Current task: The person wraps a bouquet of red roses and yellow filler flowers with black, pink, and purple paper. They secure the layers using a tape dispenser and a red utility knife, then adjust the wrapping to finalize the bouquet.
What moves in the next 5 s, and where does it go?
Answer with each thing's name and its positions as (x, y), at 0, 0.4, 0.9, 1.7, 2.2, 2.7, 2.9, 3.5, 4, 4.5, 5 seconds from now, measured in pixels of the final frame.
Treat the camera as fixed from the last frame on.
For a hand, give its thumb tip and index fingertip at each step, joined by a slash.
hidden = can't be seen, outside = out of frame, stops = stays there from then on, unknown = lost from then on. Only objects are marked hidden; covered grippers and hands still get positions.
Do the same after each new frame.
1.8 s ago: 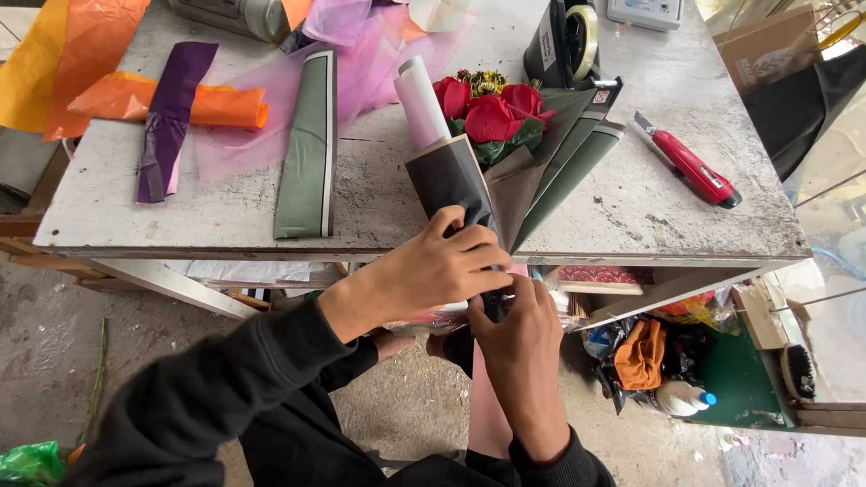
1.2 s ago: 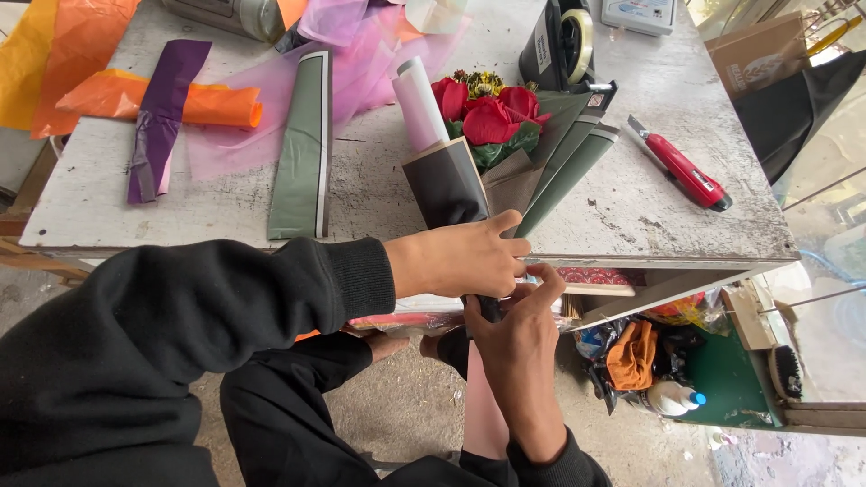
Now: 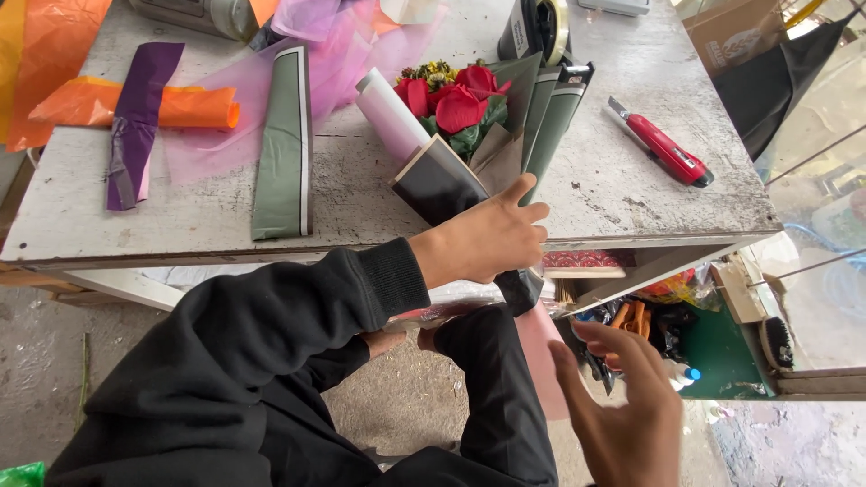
wrapped bouquet of red roses: (480, 165) (480, 162) (481, 155) (468, 162) (417, 183) (412, 159) (412, 156) (411, 141) stops
left hand: (496, 251)/(505, 250) (499, 255)/(516, 252) (494, 263)/(516, 248) (499, 261)/(558, 234) (524, 213)/(565, 171) (514, 196)/(544, 159) (514, 196)/(535, 165) (517, 194)/(535, 180) (516, 206)/(529, 173) (517, 211)/(523, 174) (515, 202)/(520, 178)
right hand: (555, 350)/(574, 332) (507, 293)/(532, 272) (515, 292)/(537, 266) (505, 286)/(518, 259) (525, 240)/(532, 217) (527, 212)/(532, 185) (529, 211)/(534, 186) (530, 211)/(549, 146) (530, 212)/(546, 150) stops

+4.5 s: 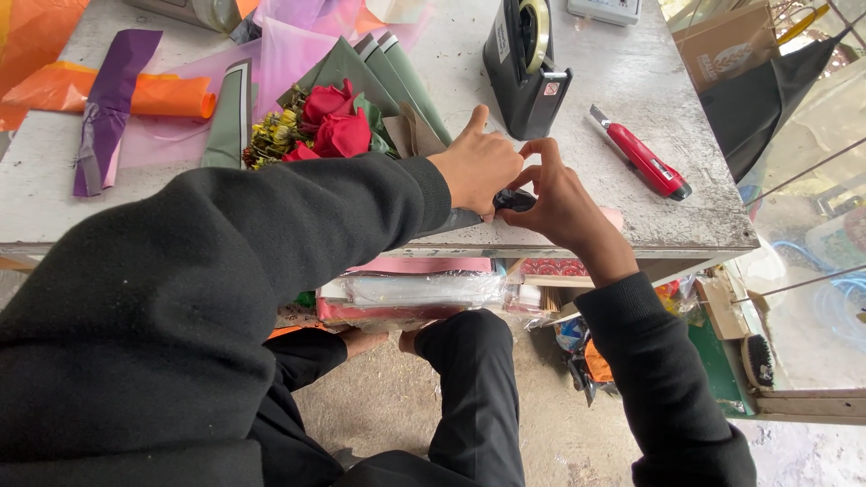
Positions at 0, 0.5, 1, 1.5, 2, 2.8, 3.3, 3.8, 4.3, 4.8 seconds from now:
wrapped bouquet of red roses: (383, 135) (382, 135) (385, 137) (385, 141) (396, 126) (422, 127) (422, 127) (416, 117) (415, 115) (412, 111)
left hand: (491, 217)/(498, 179) (489, 208)/(494, 184) (492, 217)/(499, 183) (487, 194)/(499, 182) (501, 185)/(505, 166) (532, 178)/(537, 158) (533, 168)/(537, 148) (528, 160)/(531, 142) stops
right hand: (502, 219)/(518, 158) (501, 219)/(517, 162) (500, 220)/(507, 196) (502, 220)/(508, 196) (551, 156)/(560, 130) (559, 60)/(569, 67) (593, 73)/(595, 93) (602, 193)/(587, 220) (559, 226)/(558, 241) (551, 229)/(549, 243)

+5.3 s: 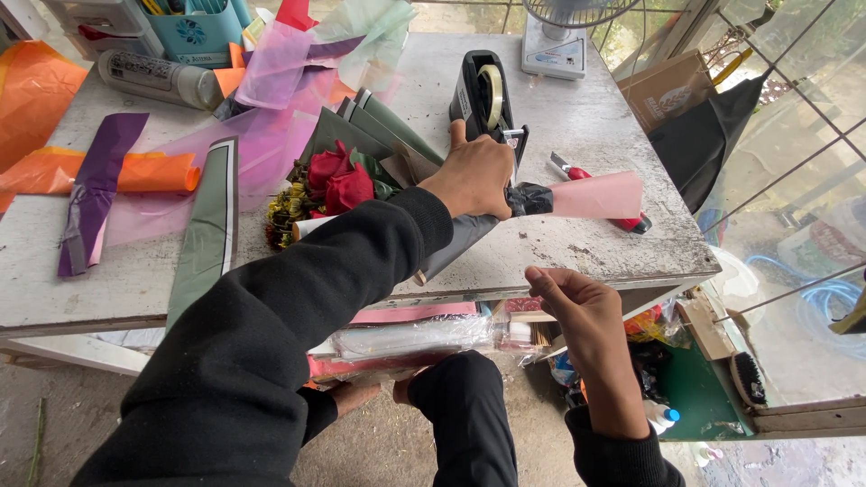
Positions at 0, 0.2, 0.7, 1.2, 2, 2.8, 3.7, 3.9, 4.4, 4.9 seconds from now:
wrapped bouquet of red roses: (388, 173) (388, 172) (388, 171) (386, 169) (384, 167) (379, 161) (440, 210) stops
right hand: (528, 270)/(527, 281) (526, 271)/(525, 281) (521, 274)/(522, 284) (512, 277)/(514, 290) (510, 266)/(515, 273) (513, 247)/(517, 273) (500, 218)/(500, 242) (501, 215)/(499, 238) stops

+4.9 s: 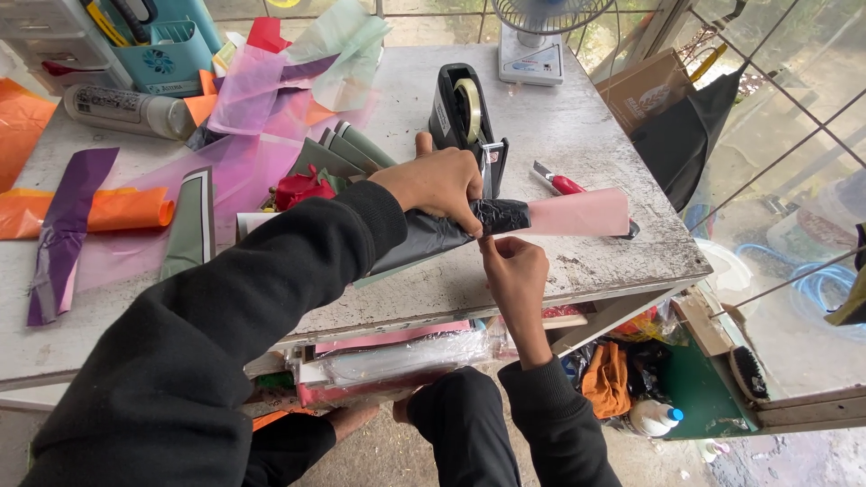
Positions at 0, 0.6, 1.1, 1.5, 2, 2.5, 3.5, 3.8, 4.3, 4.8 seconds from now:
right hand: (482, 228)/(482, 252) (478, 221)/(480, 245) (474, 211)/(472, 235) (489, 216)/(492, 206) (483, 230)/(480, 199) (477, 201)/(470, 204) (482, 198)/(469, 182) (492, 196)/(490, 170) (504, 180)/(489, 175) (529, 151)/(493, 165)

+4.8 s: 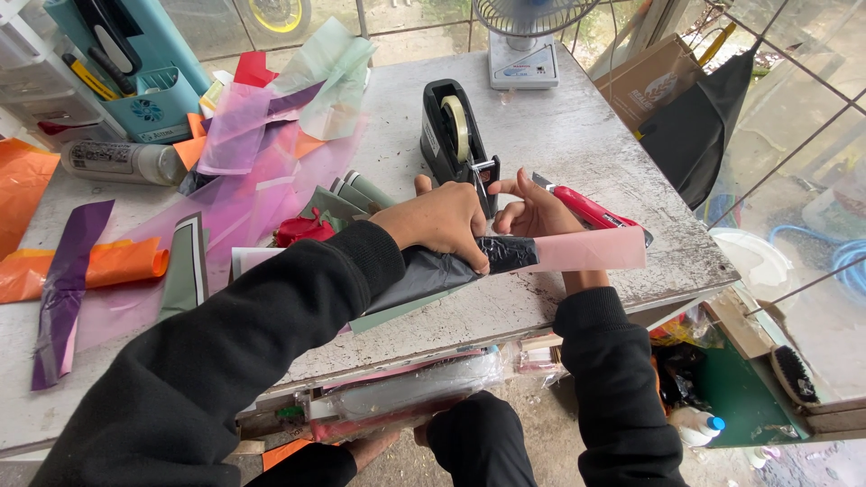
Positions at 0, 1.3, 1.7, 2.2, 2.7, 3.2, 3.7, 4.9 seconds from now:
wrapped bouquet of red roses: (419, 271) (419, 268) (427, 272) (428, 270) (426, 270) (425, 276) (421, 289) (420, 313)
left hand: (478, 266)/(469, 254) (479, 260)/(476, 245) (489, 262)/(482, 252) (490, 262)/(484, 253) (488, 262)/(483, 253) (488, 274)/(486, 260) (484, 287)/(484, 273) (489, 306)/(485, 296)
right hand: (524, 170)/(488, 187) (487, 169)/(483, 166) (499, 171)/(494, 169) (497, 168)/(490, 168) (496, 169)/(490, 172) (493, 196)/(492, 197) (494, 254)/(492, 249) (513, 329)/(510, 331)

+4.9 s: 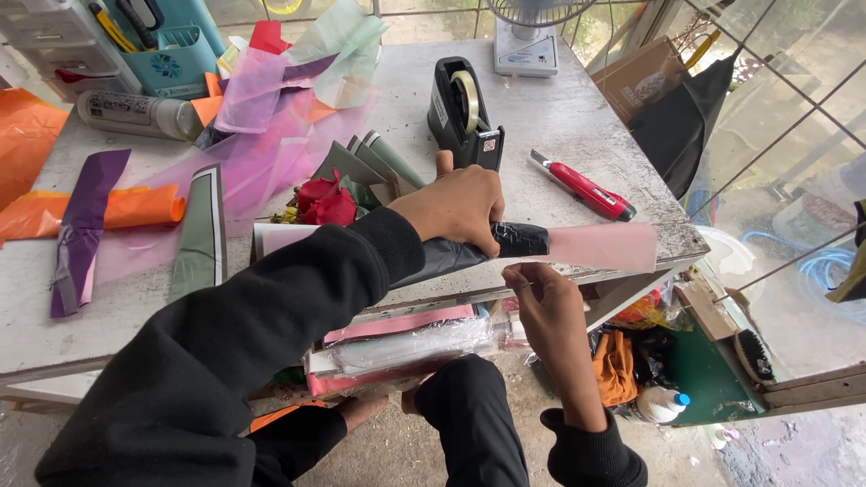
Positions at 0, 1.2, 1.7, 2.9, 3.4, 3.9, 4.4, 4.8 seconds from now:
wrapped bouquet of red roses: (430, 252) (393, 216) (381, 244) (381, 291) (399, 287) (381, 279) (389, 284) (391, 280)
left hand: (492, 247)/(488, 240) (496, 264)/(495, 249) (486, 297)/(494, 266) (477, 313)/(475, 323) (458, 362)/(449, 378) (341, 333)/(321, 316) (317, 276)/(321, 273) (314, 262)/(324, 263)
right hand: (510, 269)/(507, 274) (511, 273)/(513, 269) (497, 300)/(512, 275) unknown

